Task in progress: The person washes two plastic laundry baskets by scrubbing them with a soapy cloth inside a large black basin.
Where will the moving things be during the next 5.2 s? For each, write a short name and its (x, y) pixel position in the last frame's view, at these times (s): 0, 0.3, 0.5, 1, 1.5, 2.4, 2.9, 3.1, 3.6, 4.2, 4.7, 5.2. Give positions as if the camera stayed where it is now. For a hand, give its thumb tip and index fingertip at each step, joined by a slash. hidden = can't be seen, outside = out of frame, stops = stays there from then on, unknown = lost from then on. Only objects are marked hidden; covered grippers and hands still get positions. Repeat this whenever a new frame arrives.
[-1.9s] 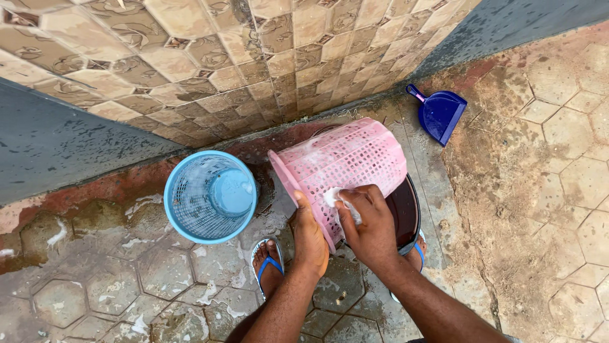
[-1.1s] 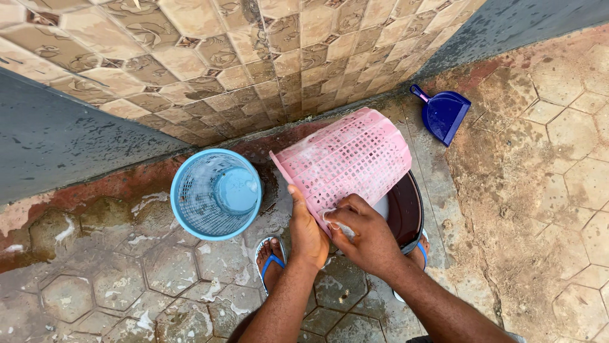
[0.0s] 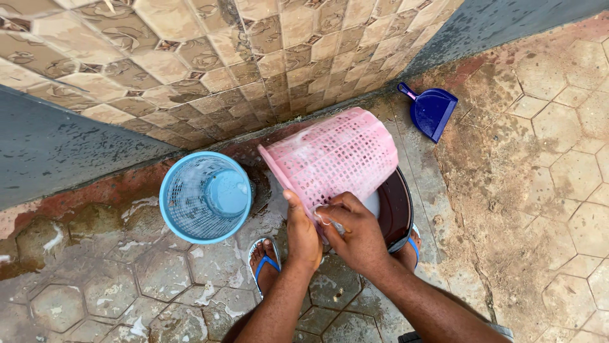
pink plastic basket: (331, 162) (344, 171) (344, 169) (335, 171) (336, 171) (338, 164) (328, 173) (331, 165) (329, 182) (330, 185) (330, 196) (329, 194)
white soapy cloth: (331, 223) (338, 205) (342, 206) (378, 196) (388, 195) (360, 216) (392, 190) (394, 193) (388, 205) (383, 197) (355, 185) (337, 194)
left hand: (283, 197)/(314, 183) (317, 208)/(331, 196) (320, 212)/(335, 198) (304, 201)/(318, 190) (298, 199)/(315, 189) (272, 196)/(292, 180) (261, 193)/(281, 177) (251, 190)/(265, 178) (266, 200)/(279, 199) (293, 191)/(282, 166) (305, 196)/(292, 169) (307, 184)/(292, 167)
right hand: (323, 224)/(319, 212) (330, 198)/(329, 187) (337, 190)/(337, 177) (389, 162)/(390, 146) (402, 161)/(405, 148) (321, 224)/(318, 204) (416, 152)/(420, 142) (418, 154)/(419, 144) (395, 156)/(390, 158) (371, 175)/(380, 164) (351, 191)/(352, 176) (345, 199)/(334, 193)

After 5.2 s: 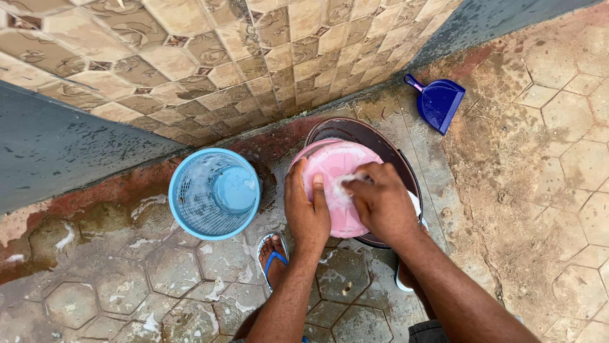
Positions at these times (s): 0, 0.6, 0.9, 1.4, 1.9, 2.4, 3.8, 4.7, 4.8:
white soapy cloth: (348, 187) (351, 179) (345, 192) (345, 196) (346, 195) (344, 194) (349, 184) (359, 203) (371, 203)
right hand: (357, 192)/(345, 186) (353, 186)/(350, 178) (347, 197)/(341, 187) (349, 201)/(343, 193) (353, 200)/(346, 190) (348, 196)/(346, 188) (353, 178)/(353, 173) (357, 196)/(355, 187) (366, 188)/(365, 178)

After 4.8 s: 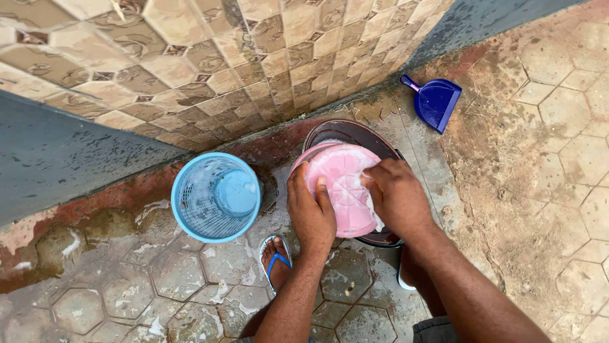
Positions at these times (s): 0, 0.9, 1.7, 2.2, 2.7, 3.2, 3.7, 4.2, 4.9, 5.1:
pink plastic basket: (341, 189) (345, 185) (344, 185) (342, 185) (344, 185) (345, 185) (343, 185) (343, 183) (353, 192) (356, 192)
white soapy cloth: (371, 202) (403, 205) (404, 207) (353, 227) (377, 211) (385, 206) (392, 202) (400, 196) (400, 195) (400, 190)
left hand: (321, 179)/(304, 163) (321, 179)/(304, 162) (317, 175)/(302, 160) (318, 175)/(301, 158) (317, 175)/(302, 159) (317, 176)/(300, 159) (316, 177)/(298, 161) (314, 176)/(297, 159) (326, 179)/(314, 157) (330, 179)/(318, 158)
right hand: (365, 187)/(365, 177) (349, 234)/(347, 226) (354, 233)/(350, 225) (353, 233)/(348, 224) (374, 205)/(372, 199) (384, 194)/(376, 185) (386, 194)/(382, 184) (397, 176)/(394, 169) (392, 178)/(391, 170) (389, 172)/(389, 165)

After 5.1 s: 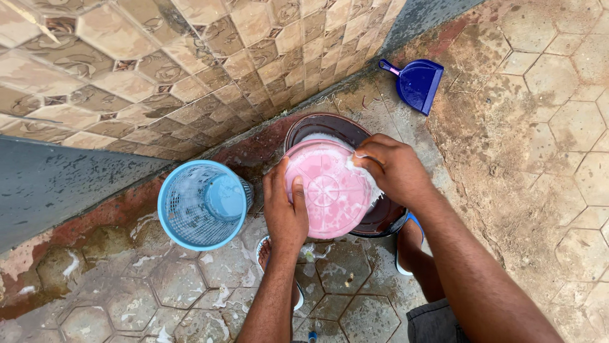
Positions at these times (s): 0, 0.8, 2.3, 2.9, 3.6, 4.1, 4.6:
pink plastic basket: (325, 189) (323, 193) (318, 192) (315, 194) (309, 195) (311, 195) (315, 194)
white soapy cloth: (369, 181) (329, 157) (380, 178) (374, 168) (362, 169) (355, 170) (363, 171)
left hand: (297, 179)/(284, 159) (301, 182)/(288, 162) (296, 180)/(284, 160) (285, 181)/(286, 165) (263, 189)/(285, 164) (267, 185)/(284, 164) (280, 179)/(286, 164)
right hand: (356, 165)/(356, 157) (332, 154)/(332, 145) (339, 198)/(336, 192) (320, 167)/(322, 159) (304, 183)/(301, 174) (305, 212)/(305, 207) (307, 200)/(308, 196)

